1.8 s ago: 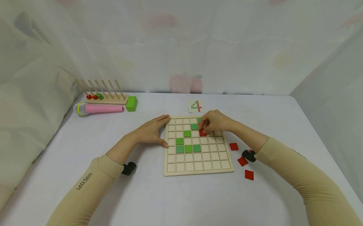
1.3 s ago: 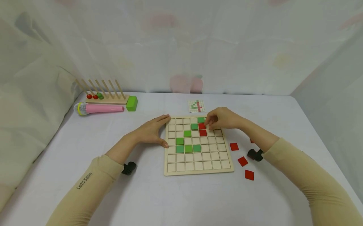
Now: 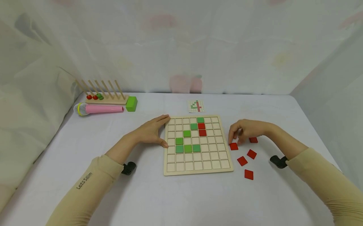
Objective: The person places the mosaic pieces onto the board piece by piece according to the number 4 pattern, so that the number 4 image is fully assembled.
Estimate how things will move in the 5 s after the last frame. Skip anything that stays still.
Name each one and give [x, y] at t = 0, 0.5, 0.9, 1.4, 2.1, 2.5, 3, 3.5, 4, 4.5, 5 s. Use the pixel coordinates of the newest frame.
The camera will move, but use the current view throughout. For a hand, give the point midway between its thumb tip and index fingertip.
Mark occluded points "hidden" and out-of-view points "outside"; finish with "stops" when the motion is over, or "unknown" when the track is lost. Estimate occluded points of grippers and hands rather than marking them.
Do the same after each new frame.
red square mosaic tile: [234, 146] [234, 146] [234, 147] [234, 143] [220, 137] [209, 135] [204, 138] stops
right hand: [231, 144] [231, 148] [230, 147] [232, 144] [215, 137] [205, 135] [200, 136] stops

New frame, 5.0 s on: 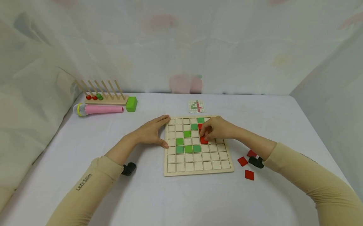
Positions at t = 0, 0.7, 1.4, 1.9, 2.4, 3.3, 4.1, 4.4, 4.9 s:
red square mosaic tile: [254, 140] [254, 140] [254, 140] [254, 140] [253, 140] [244, 135] [222, 137] [216, 138] [208, 144]
right hand: [200, 138] [219, 131] [246, 134] [252, 140] [250, 141] [242, 135] [218, 137] [212, 139] [204, 143]

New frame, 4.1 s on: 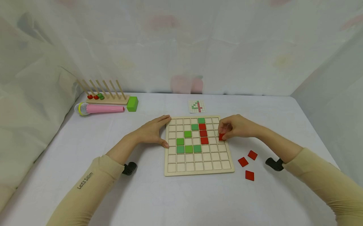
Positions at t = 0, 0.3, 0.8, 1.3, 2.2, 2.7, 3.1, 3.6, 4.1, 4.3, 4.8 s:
red square mosaic tile: [222, 137] [216, 139] [208, 144] [206, 147] stops
right hand: [218, 137] [212, 140] [204, 143] [202, 146] [202, 147] [202, 147] [208, 142] [225, 140] [237, 156] [239, 159] [243, 163]

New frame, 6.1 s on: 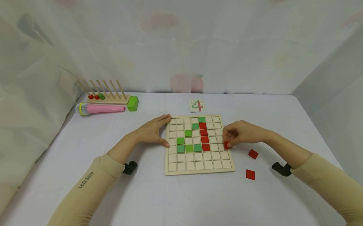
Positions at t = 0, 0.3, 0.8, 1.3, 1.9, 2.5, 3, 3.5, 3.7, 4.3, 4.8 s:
red square mosaic tile: [227, 145] [219, 146] [213, 149] [209, 153] [208, 155] stops
right hand: [224, 146] [215, 145] [208, 147] [205, 151] [203, 155] [203, 155] [203, 155] [217, 144] [226, 143] [248, 151] [250, 156]

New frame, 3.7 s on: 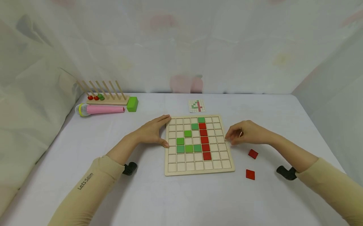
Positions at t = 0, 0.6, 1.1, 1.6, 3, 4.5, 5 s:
red square mosaic tile: [253, 154] [253, 154] [253, 154] [253, 153] [223, 148] [209, 165] [208, 165]
right hand: [226, 143] [248, 150] [250, 155] [249, 155] [219, 148] [204, 164] [204, 164]

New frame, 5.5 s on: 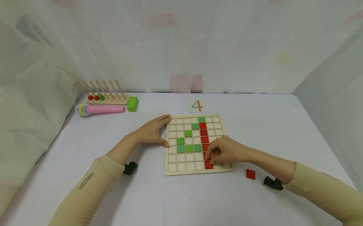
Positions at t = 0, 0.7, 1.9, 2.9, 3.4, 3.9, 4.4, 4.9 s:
red square mosaic tile: [251, 174] [251, 174] [251, 174] [236, 152] [220, 144] [214, 145] stops
right hand: [205, 163] [233, 162] [247, 176] [235, 153] [216, 145] [210, 144] stops

